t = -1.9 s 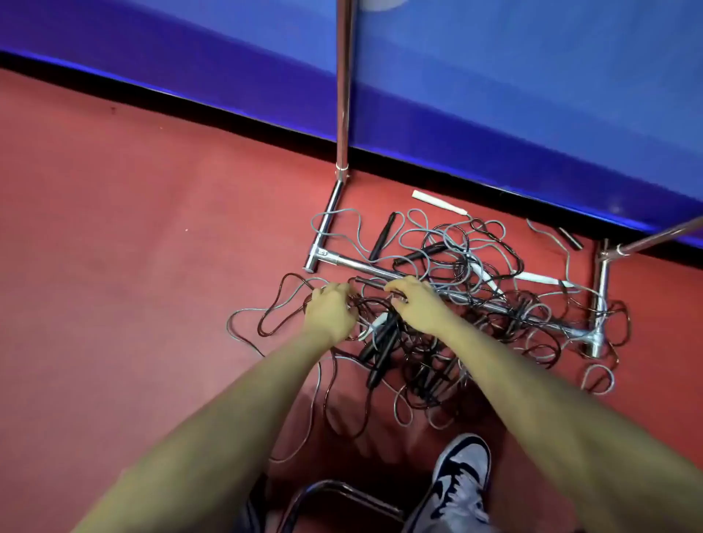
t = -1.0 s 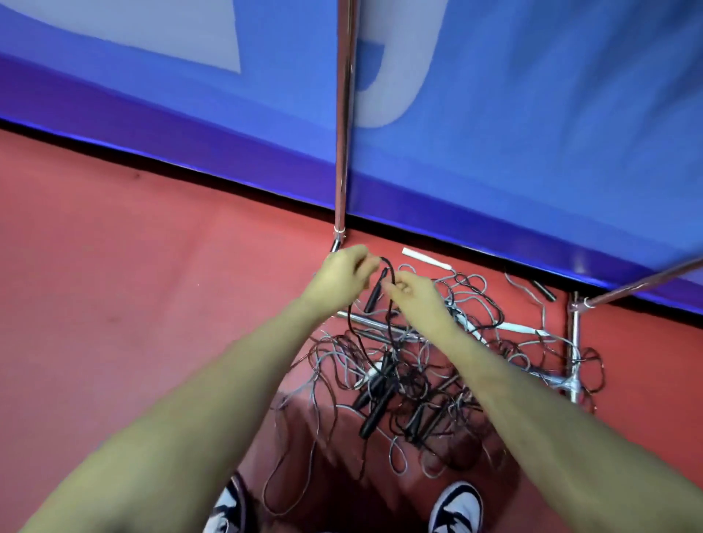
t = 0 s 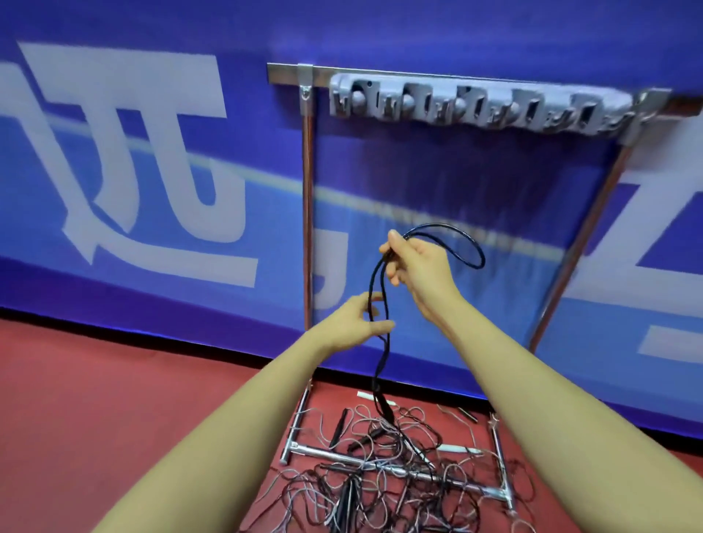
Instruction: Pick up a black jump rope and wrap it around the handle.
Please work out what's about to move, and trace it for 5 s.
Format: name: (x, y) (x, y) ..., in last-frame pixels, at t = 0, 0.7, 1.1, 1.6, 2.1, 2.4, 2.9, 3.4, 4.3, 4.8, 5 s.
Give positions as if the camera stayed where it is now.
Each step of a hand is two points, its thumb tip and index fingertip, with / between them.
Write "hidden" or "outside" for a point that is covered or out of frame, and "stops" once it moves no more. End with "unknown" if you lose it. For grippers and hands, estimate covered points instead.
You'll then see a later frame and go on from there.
black jump rope: (383, 299) (399, 326) (388, 339) (376, 358) (402, 351) (407, 350) (386, 357) (413, 350) (385, 371) (411, 353) (414, 372)
left hand: (390, 322)/(388, 302) (389, 234)/(396, 267) (394, 347)/(392, 341) (406, 297)/(393, 305) (383, 301)/(384, 285) (407, 313)/(404, 323) (387, 287)/(395, 287) (403, 289)/(403, 302) (398, 295)/(401, 305) (369, 268)/(387, 246) (362, 295)/(400, 275)
right hand: (389, 233)/(381, 253) (391, 328)/(388, 342) (411, 276)/(402, 292) (403, 315)/(396, 316) (418, 282)/(414, 298) (434, 243)/(421, 255) (408, 299)/(404, 309) (415, 298)/(414, 297) (438, 266)/(433, 272) (428, 298)/(432, 320) (469, 264)/(463, 280)

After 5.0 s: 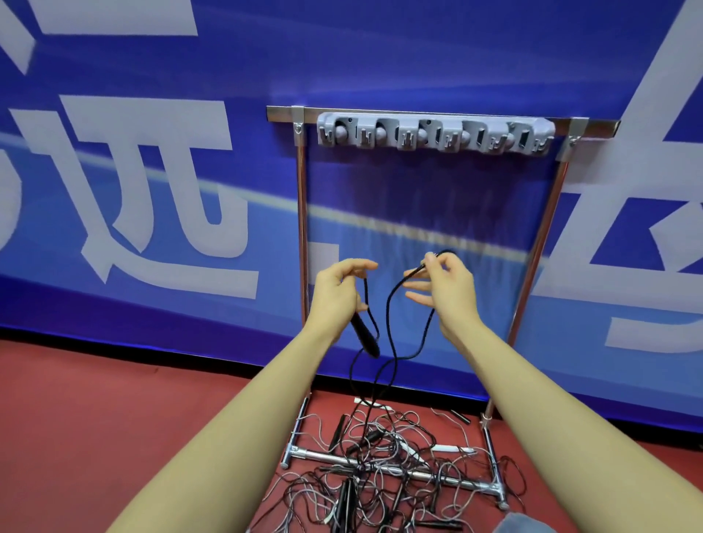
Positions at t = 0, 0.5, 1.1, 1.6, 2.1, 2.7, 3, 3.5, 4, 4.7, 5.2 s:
black jump rope: (388, 343) (402, 337) (385, 346) (396, 344) (399, 348) (379, 343) (398, 358) (376, 347) (377, 327) (384, 336) (374, 341)
left hand: (344, 283)/(374, 266) (398, 271)/(394, 277) (394, 305)/(392, 291) (406, 257)/(397, 271) (398, 315)/(395, 307) (401, 252)/(383, 274) (384, 289)/(392, 287) (395, 291)/(395, 296) (395, 230)/(396, 243) (391, 297)/(387, 312) (376, 247)/(379, 262)
right hand: (428, 255)/(424, 268) (437, 233)/(417, 244) (424, 245)/(424, 251) (407, 288)/(403, 289) (430, 251)/(426, 258) (382, 324)/(377, 320) (421, 263)/(413, 268) (424, 262)/(412, 268) (377, 302)/(382, 294) (425, 241)/(417, 246) (385, 292)/(378, 298)

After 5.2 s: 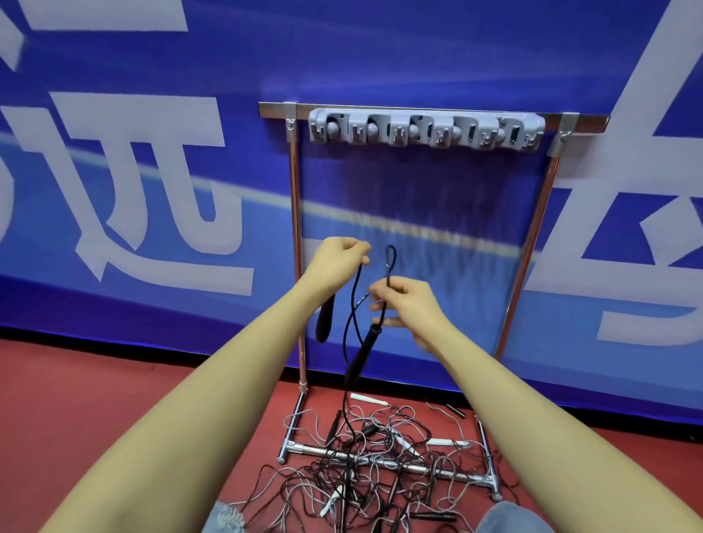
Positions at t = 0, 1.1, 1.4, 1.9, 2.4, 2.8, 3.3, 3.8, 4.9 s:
black jump rope: (365, 335) (378, 319) (374, 320) (384, 310) (388, 301) (362, 304) (371, 298) (367, 281) (371, 297)
left hand: (366, 243)/(370, 258) (364, 266)/(375, 258) (364, 283)/(369, 272) (369, 273)/(369, 278) (368, 258)/(362, 264) (367, 262)/(358, 265) (365, 242)/(358, 252) (349, 238)/(347, 247) (332, 291)/(338, 288)
right hand: (376, 287)/(369, 294) (392, 258)/(379, 290) (380, 247)/(379, 265) (390, 239)/(386, 258) (385, 233)/(383, 253) (382, 250)/(388, 294) (385, 259)/(387, 298) (402, 256)/(394, 288) (406, 306)/(390, 298)

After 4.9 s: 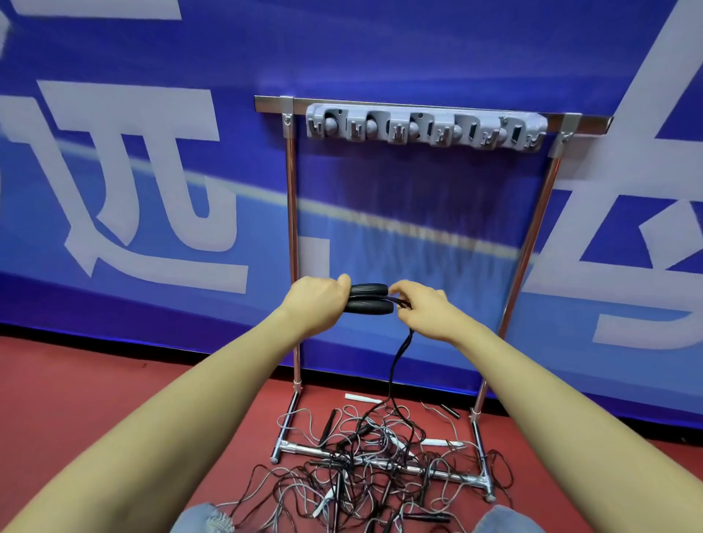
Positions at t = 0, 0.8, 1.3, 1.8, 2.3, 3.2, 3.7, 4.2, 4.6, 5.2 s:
black jump rope: (368, 299) (362, 275) (364, 283) (378, 312) (381, 270) (376, 313) (369, 273) (359, 324) (372, 360) (366, 292)
left hand: (328, 292)/(335, 289) (331, 281)/(329, 278) (328, 284)/(332, 278) (340, 301)/(346, 299) (354, 276)/(350, 270) (335, 291)/(343, 294) (339, 284)/(339, 277) (318, 318)/(330, 311) (326, 339)/(339, 342) (342, 308)/(338, 301)
right hand: (403, 308)/(387, 300) (384, 301)/(385, 307) (405, 278)/(387, 278) (373, 275)/(390, 270) (370, 290)/(375, 298) (376, 270)/(390, 270) (364, 315)/(371, 322) (376, 308)/(369, 297) (362, 319)/(384, 318) (364, 337)/(371, 344)

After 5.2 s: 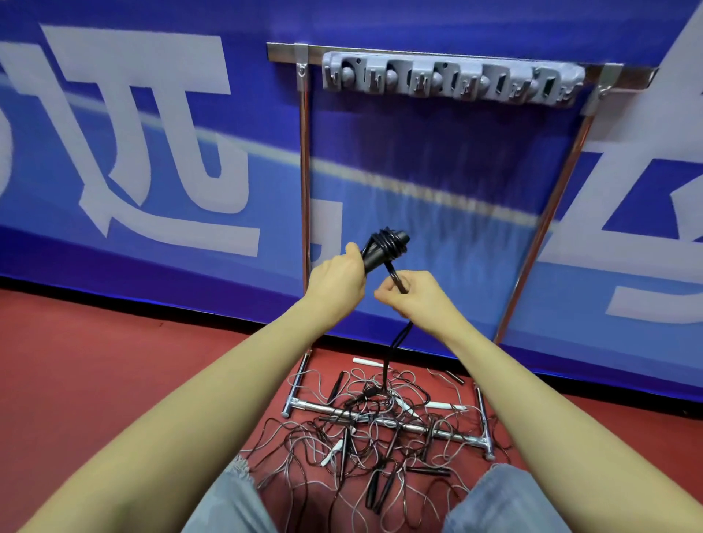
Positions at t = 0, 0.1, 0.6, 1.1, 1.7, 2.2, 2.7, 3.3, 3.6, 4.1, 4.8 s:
black jump rope: (381, 249) (378, 254) (376, 293) (387, 288) (360, 253) (369, 293) (381, 313) (363, 270) (355, 330) (371, 359) (368, 263)
left hand: (357, 266)/(352, 258) (350, 271)/(347, 262) (322, 291)/(339, 285) (347, 268)/(357, 270) (331, 271)/(328, 261) (328, 272)/(341, 265) (351, 296)/(354, 286) (336, 292)/(332, 277) (324, 327)/(327, 321) (348, 353)/(334, 358) (360, 288)/(343, 275)
right hand: (379, 295)/(386, 301) (379, 302)/(383, 307) (380, 242)/(390, 252) (383, 255)/(397, 264) (379, 297)/(386, 304) (375, 264)/(377, 252) (363, 275)/(379, 271) (362, 319)/(377, 328) (387, 349)/(374, 330) (361, 328)/(376, 339) (365, 325)/(390, 336)

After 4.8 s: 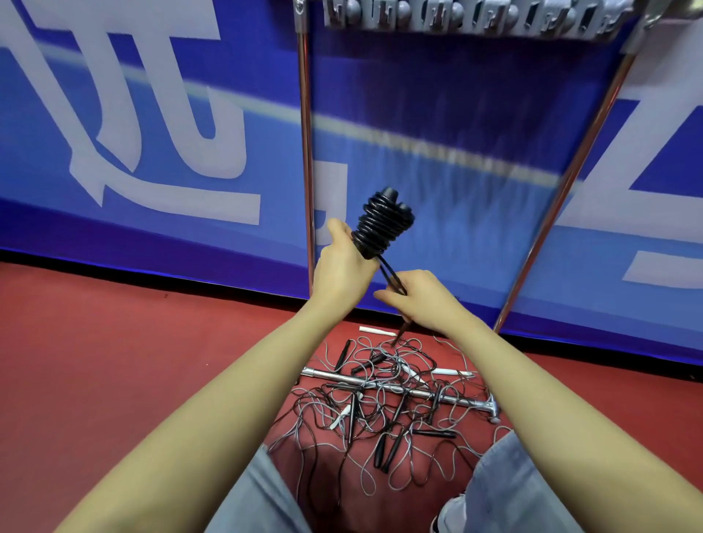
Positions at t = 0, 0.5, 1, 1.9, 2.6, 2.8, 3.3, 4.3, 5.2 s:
black jump rope: (379, 227) (386, 277) (384, 301) (387, 337) (369, 235) (373, 250) (380, 296) (369, 205) (386, 305)
left hand: (371, 255)/(352, 240) (346, 286)/(353, 268) (359, 289)/(358, 275) (377, 314)/(365, 298) (355, 266)/(341, 253) (343, 268)/(336, 259) (346, 267)/(350, 261) (372, 241)/(361, 239) (347, 297)/(351, 284)
right hand: (376, 293)/(402, 305) (403, 297)/(397, 293) (396, 278)/(393, 272) (394, 260)/(419, 274) (383, 282)/(401, 284) (393, 277)/(392, 281) (394, 265)/(387, 267) (390, 250)/(404, 254) (370, 279)/(393, 271)

